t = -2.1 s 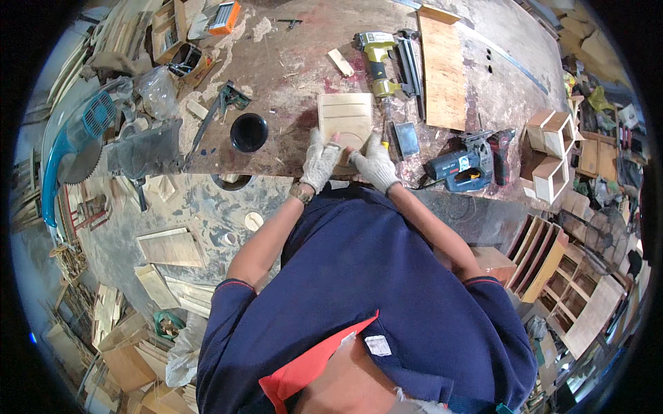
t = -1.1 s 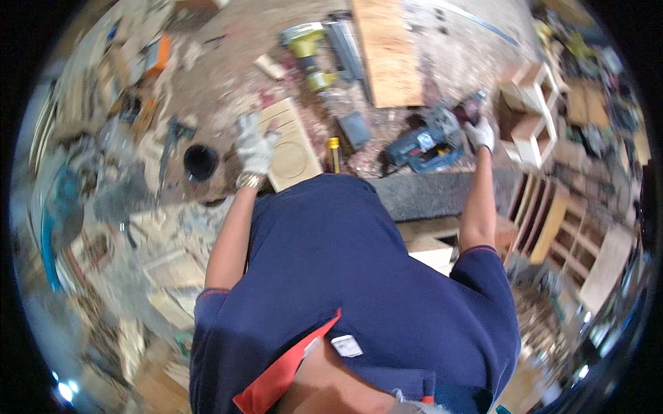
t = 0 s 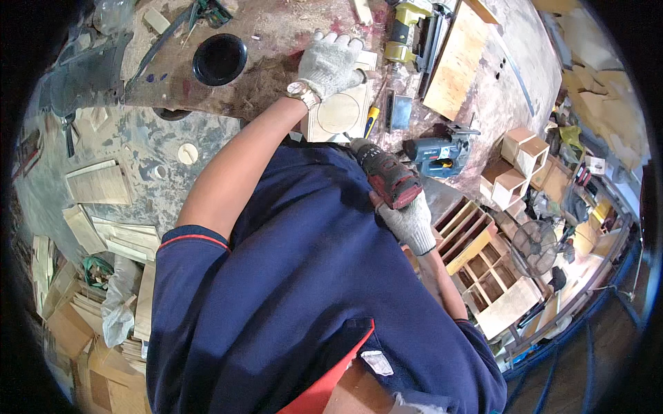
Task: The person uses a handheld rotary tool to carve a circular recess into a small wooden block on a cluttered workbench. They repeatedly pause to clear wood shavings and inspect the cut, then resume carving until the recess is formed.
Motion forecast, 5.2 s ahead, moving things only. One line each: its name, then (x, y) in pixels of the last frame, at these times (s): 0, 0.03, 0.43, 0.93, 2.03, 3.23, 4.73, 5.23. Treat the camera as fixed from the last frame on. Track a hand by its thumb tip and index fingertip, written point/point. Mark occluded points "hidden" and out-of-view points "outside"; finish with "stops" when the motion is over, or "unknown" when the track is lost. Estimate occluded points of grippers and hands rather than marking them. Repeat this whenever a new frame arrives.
plywood block with marked circle: (343, 97) (342, 97) (343, 95) (346, 96) (347, 100) (338, 96) (326, 85) (327, 87)
red and black cordless drill: (388, 176) (388, 175) (388, 168) (387, 167) (385, 166) (412, 181) (399, 152) (397, 150)
left hand: (364, 72)/(355, 50) (363, 72)/(354, 51) (363, 69)/(355, 48) (363, 70)/(357, 47) (363, 68)/(358, 48) (366, 74)/(350, 46) (330, 110)/(339, 52) (328, 112)/(339, 52)
right hand: (368, 196)/(387, 174) (369, 196)/(387, 174) (369, 190)/(387, 172) (371, 192)/(389, 175) (375, 191)/(388, 180) (392, 204)/(411, 186) (384, 176)/(395, 165) (383, 175)/(395, 165)

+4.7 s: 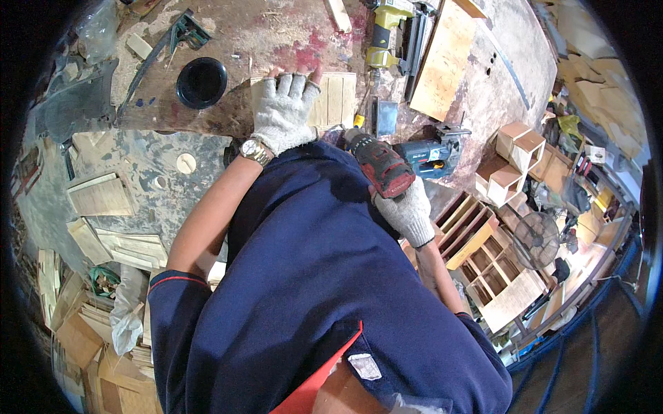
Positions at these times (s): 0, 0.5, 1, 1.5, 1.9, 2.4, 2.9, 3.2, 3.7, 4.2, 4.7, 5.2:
red and black cordless drill: (382, 166) (381, 164) (381, 164) (381, 165) (377, 167) (380, 166) (369, 155) (398, 180) (373, 167) (373, 164) (372, 164) (368, 165)
left hand: (316, 125)/(319, 67) (314, 126)/(319, 67) (315, 123)/(320, 69) (314, 124)/(320, 70) (316, 124)/(321, 70) (314, 125)/(320, 71) (313, 122)/(321, 71) (314, 123)/(319, 70) (311, 116)/(320, 71) (313, 113)/(322, 70) stops
right hand: (370, 189)/(382, 176) (369, 187)/(382, 176) (369, 188)/(382, 177) (369, 190)/(382, 177) (365, 190)/(378, 180) (367, 189)/(381, 181) (360, 179)/(373, 171) (376, 203)/(392, 184) (362, 193)/(376, 176) (362, 190)/(376, 174) (359, 191)/(372, 177) (356, 190)/(371, 179)

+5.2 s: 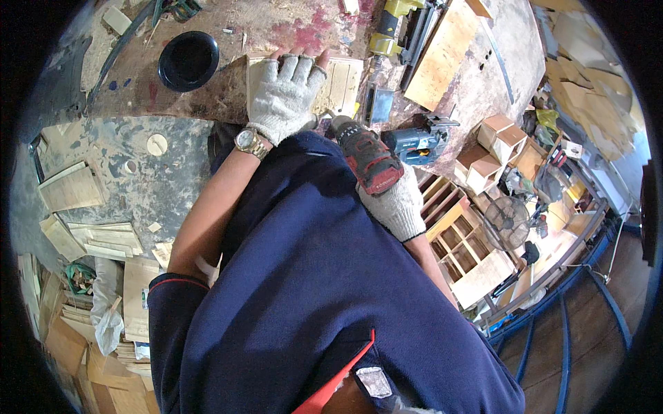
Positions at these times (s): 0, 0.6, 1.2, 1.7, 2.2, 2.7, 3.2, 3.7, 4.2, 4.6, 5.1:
plywood block with marked circle: (311, 85) (310, 84) (309, 85) (280, 50) (276, 47) (306, 23) (311, 22) (311, 21) (310, 20) (309, 21) (310, 57)
red and black cordless drill: (369, 157) (369, 156) (360, 155) (466, 171) (461, 129) stops
yellow-green nail gun: (398, 23) (398, 23) (398, 23) (398, 23) (398, 23) (405, 18) (403, 101) (393, 100) (382, 105) (382, 116) (467, 44)
left hand: (311, 95)/(325, 51) (309, 90)/(326, 53) (306, 96)/(321, 52) (303, 72)/(255, 27) (243, 62)/(200, 46) outside outside outside outside outside (283, 56)/(248, 41)
right hand: (353, 182)/(367, 169) (354, 181)/(366, 161) (356, 183)/(368, 163) (450, 175)/(453, 177) (447, 86)/(464, 85) (380, 5)/outside (401, 105)/(407, 75) (387, 99)/(399, 71) (375, 103)/(390, 76) (374, 106)/(388, 78) (439, 33)/(463, 28)

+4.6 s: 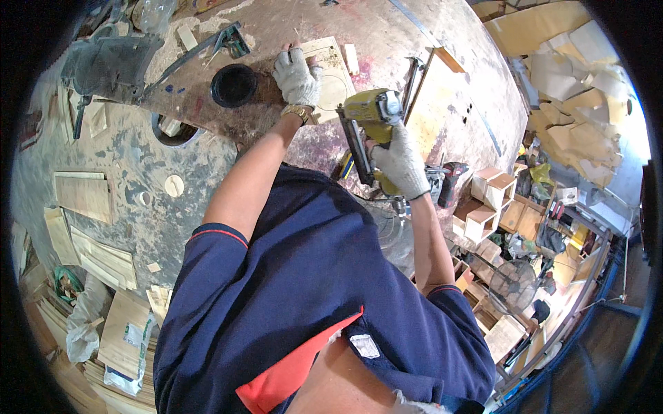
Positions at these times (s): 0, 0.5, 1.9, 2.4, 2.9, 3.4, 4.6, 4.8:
plywood block with marked circle: (322, 80) (321, 106) (300, 120) (309, 139) (315, 145) (313, 147) stops
yellow-green nail gun: (372, 128) (441, 90) (432, 103) stops
blue electric jigsaw: (431, 183) (431, 183) (418, 186) (408, 212) (355, 216) (350, 207) (342, 188) (343, 187)
left hand: (316, 58)/(298, 44) (301, 100)/(278, 84) (290, 96)/(270, 77) (313, 95)/(293, 88) (327, 132)/(330, 106) (324, 132)/(323, 108) (320, 135)/(315, 113) (321, 134)/(315, 113)
right hand: (370, 140)/(380, 120) (422, 91)/(441, 83) (432, 201)/(426, 194) (404, 238)/(417, 234) (344, 250)/(355, 242) (338, 240)/(350, 234) (332, 209)/(341, 211) (334, 211)/(342, 210)

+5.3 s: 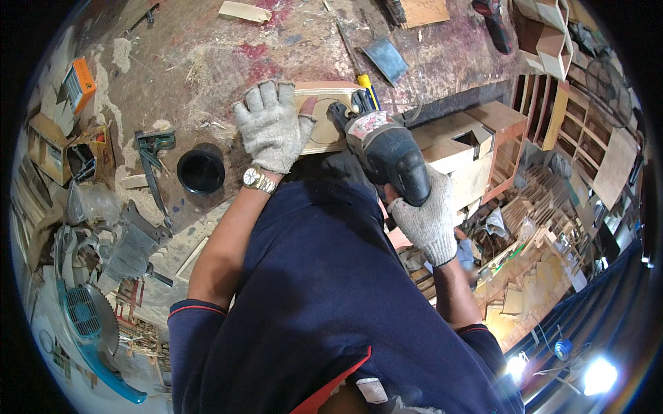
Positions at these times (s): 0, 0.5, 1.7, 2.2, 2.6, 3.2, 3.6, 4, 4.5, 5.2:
blue electric jigsaw: (383, 148) (384, 145) (385, 140) (385, 126) (383, 121) (381, 114) (384, 106) (390, 126) (392, 121) (390, 116)
left hand: (311, 103)/(283, 88) (312, 103)/(285, 89) (307, 99)/(287, 83) (305, 96)/(288, 83) (304, 93)/(287, 81) (304, 95)/(286, 79) (300, 89)/(274, 72) (295, 73)/(263, 77) (299, 75)/(269, 72) (295, 74)/(267, 71)
right hand: (387, 191)/(396, 177) (396, 189)/(401, 175) (404, 182)/(407, 162) (409, 170)/(410, 147) (412, 167)/(412, 132) (417, 156)/(411, 120) (420, 142)/(416, 110) (412, 163)/(414, 143) (415, 160)/(416, 138) (422, 152)/(419, 125)

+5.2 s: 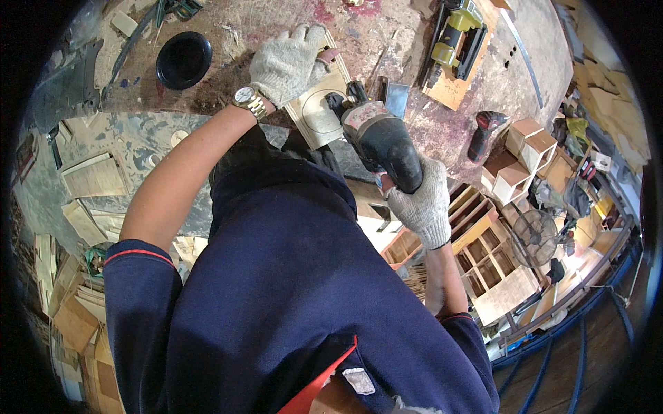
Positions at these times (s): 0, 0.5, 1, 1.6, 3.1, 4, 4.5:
blue electric jigsaw: (379, 138) (378, 133) (379, 130) (373, 130) (372, 119) (369, 113) (369, 111)
left hand: (330, 56)/(313, 36) (333, 58)/(310, 37) (333, 56)/(313, 38) (339, 52)/(328, 35) (335, 45)/(337, 33) (348, 43)/(340, 33) (349, 46)/(345, 31)
right hand: (387, 180)/(395, 160) (383, 178)/(394, 160) (392, 177)/(398, 158) (386, 178)/(391, 154) (393, 169)/(395, 142) (404, 159)/(397, 138) (404, 153)/(398, 130)

